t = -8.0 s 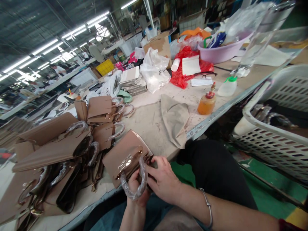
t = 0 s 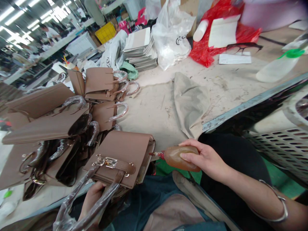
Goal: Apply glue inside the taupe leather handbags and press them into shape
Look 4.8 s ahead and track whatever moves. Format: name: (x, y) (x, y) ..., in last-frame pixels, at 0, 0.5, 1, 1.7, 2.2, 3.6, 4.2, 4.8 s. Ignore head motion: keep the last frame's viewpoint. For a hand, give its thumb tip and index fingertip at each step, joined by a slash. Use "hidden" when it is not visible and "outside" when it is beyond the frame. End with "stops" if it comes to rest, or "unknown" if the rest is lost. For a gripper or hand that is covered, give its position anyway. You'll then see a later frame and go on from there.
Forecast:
taupe leather handbag: (122, 159) (122, 158) (122, 157) (132, 128) (133, 125) hidden (129, 126) (132, 124)
amber glue bottle with red nozzle: (180, 158) (182, 155) (182, 151) (176, 151) (176, 154) (176, 153) (177, 149) (181, 144)
left hand: (114, 184)/(114, 178) (115, 184)/(112, 180) (113, 182)/(110, 181) (122, 120)/(130, 121) (121, 123)/(127, 124) unknown
right hand: (181, 153)/(179, 149) (183, 150)/(181, 148) (181, 147)/(180, 145) (178, 151)/(175, 143) (179, 160)/(175, 150) (183, 159)/(175, 151) (181, 152)/(178, 142) (184, 145)/(183, 137)

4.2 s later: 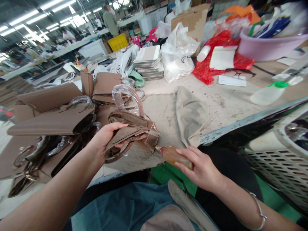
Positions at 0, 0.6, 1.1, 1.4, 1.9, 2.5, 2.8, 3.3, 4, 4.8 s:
taupe leather handbag: (134, 130) (137, 128) (137, 127) (140, 125) (141, 125) (140, 125) (142, 125) (142, 124) hidden hidden
amber glue bottle with red nozzle: (176, 157) (181, 153) (181, 152) (180, 150) (180, 145) (182, 140) (186, 135) (187, 140) (191, 139) (190, 135)
left hand: (127, 127)/(131, 131) (130, 123)/(134, 126) (132, 121)/(136, 123) (135, 118)/(138, 120) (136, 116)/(141, 119) stops
right hand: (180, 160)/(178, 150) (183, 154)/(182, 146) (183, 155)/(182, 146) (183, 156)/(181, 146) (188, 154)/(180, 145) (193, 149)/(183, 142) (197, 145)/(187, 137) (196, 150)/(188, 137) (198, 148)/(194, 134) (194, 144)/(192, 131)

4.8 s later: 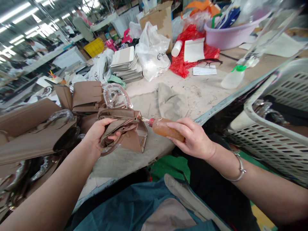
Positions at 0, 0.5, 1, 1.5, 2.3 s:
amber glue bottle with red nozzle: (167, 129) (168, 132) (166, 132) (166, 137) (167, 138)
right hand: (172, 137)/(167, 125) (175, 139)/(166, 130) (172, 137)/(166, 128) (170, 141)/(165, 133) (172, 141)/(166, 132)

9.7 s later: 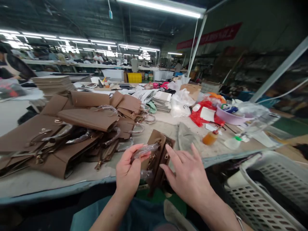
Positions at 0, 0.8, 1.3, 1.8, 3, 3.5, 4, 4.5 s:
taupe leather handbag: (158, 160) (173, 158) (168, 164) (153, 153) (161, 160) (163, 155) (151, 160) (147, 159)
left hand: (140, 155)/(142, 147) (166, 140)/(163, 137) (153, 140)/(151, 138) (142, 125)/(142, 123) (149, 165)/(148, 159) (158, 189)/(157, 181) (139, 172)/(158, 169) (146, 171)/(153, 164)
right hand: (166, 163)/(166, 149) (180, 165)/(179, 167) (178, 170)/(178, 158) (165, 153)/(163, 152) (162, 161)/(156, 160) (151, 161)/(151, 160) (149, 179)/(148, 181) (143, 185)/(138, 175)

